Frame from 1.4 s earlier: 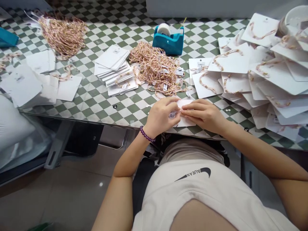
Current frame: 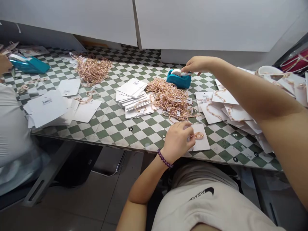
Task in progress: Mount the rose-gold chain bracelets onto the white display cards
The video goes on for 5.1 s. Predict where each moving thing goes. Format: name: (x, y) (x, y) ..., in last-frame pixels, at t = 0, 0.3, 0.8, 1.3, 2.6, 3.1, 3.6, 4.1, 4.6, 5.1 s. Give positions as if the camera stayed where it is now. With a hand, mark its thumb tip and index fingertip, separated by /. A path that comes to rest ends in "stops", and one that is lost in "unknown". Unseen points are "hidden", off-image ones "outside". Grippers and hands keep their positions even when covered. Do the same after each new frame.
strip of clear tape: hidden hidden (187, 71) (192, 75) (192, 76) (191, 76) (200, 117) (205, 125) (208, 128) (197, 135)
right hand: (180, 71)/(185, 74) (182, 73)/(184, 74) (187, 69)/(186, 71) (189, 71)/(188, 72) (191, 70)/(188, 74) (192, 78)/(195, 77) (205, 112)/(205, 113) (211, 136)/(210, 132) (209, 137)/(208, 129) (198, 142)/(195, 133)

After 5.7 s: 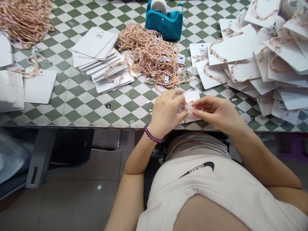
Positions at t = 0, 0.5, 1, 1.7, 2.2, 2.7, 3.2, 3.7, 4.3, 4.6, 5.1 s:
white display card: (190, 107) (192, 107) (192, 107) (191, 111) (190, 113) (190, 113) (189, 113) (189, 109) stops
strip of clear tape: (190, 109) (196, 103) (196, 103) (186, 98) hidden hidden hidden (186, 99) (189, 103) stops
left hand: (183, 107)/(183, 107) (184, 105)/(183, 107) (184, 105)/(183, 108) (184, 106)/(185, 106) (182, 106)/(186, 102) (182, 107)/(186, 101) (182, 107)/(185, 105) (183, 107)/(184, 107) stops
right hand: (190, 112)/(191, 107) (198, 105)/(199, 102) (198, 106)/(205, 105) (188, 107)/(200, 109) unknown

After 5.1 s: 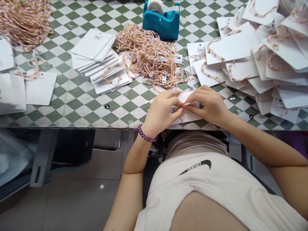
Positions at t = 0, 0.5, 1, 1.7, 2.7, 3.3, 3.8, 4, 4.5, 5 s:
white display card: (187, 108) (188, 108) (190, 110) (189, 110) (187, 108) (181, 109) (182, 107) (182, 106) (183, 107) (185, 107)
rose-gold chain bracelet: (185, 106) (184, 105) (186, 106) (187, 106) (182, 106) (179, 109) (183, 108) (184, 106) stops
left hand: (180, 108)/(183, 109) (180, 107)/(182, 107) (180, 107)/(181, 110) (180, 107)/(181, 110) (179, 107)/(181, 100) (174, 101)/(180, 93) (176, 103)/(180, 95) (176, 105)/(180, 95) (178, 104)/(183, 102) (180, 104)/(184, 102)
right hand: (183, 106)/(185, 106) (184, 102)/(185, 104) (185, 102)/(183, 101) (185, 102)/(186, 101) (183, 107)/(181, 101) (182, 108)/(177, 105) (187, 119)/(183, 113) (186, 116)/(183, 108) (187, 118)/(182, 110) (188, 122)/(182, 108)

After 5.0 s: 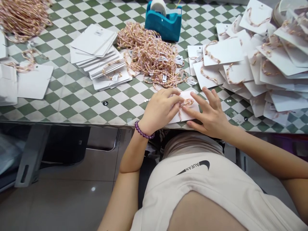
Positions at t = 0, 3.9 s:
left hand: (179, 103)/(184, 102) (56, 11)/(65, 12)

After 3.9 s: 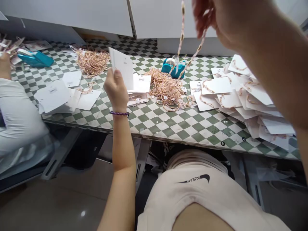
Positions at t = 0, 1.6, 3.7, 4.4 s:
white display card: (122, 69) (158, 97) (188, 98) (193, 106)
white display card: hidden (150, 80) (163, 100) (163, 100)
left hand: (119, 69)/(121, 68) (143, 92)/(147, 89) (174, 94)/(179, 89) (188, 103)/(187, 97)

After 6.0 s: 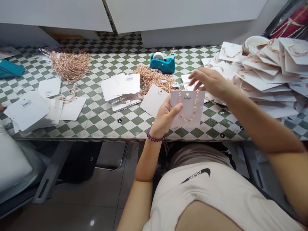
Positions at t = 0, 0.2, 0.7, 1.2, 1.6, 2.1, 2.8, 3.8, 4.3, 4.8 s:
white display card: (187, 108) (188, 110) (193, 111) (195, 110) (197, 112) (200, 108) (188, 97) (192, 99) (191, 100) (194, 103)
rose-gold chain bracelet with tag: (188, 110) (189, 113) (191, 117) (192, 118) (193, 119) (196, 119) (190, 110) (192, 110) (191, 112) (193, 114)
left hand: (184, 102)/(184, 95) (184, 104)/(184, 93) (179, 100)/(185, 91) (180, 103)/(185, 93) (180, 102)/(185, 94) (185, 101)/(181, 103) (179, 102)/(176, 94) (182, 104)/(180, 95) (182, 104)/(181, 95) (182, 105)/(183, 95)

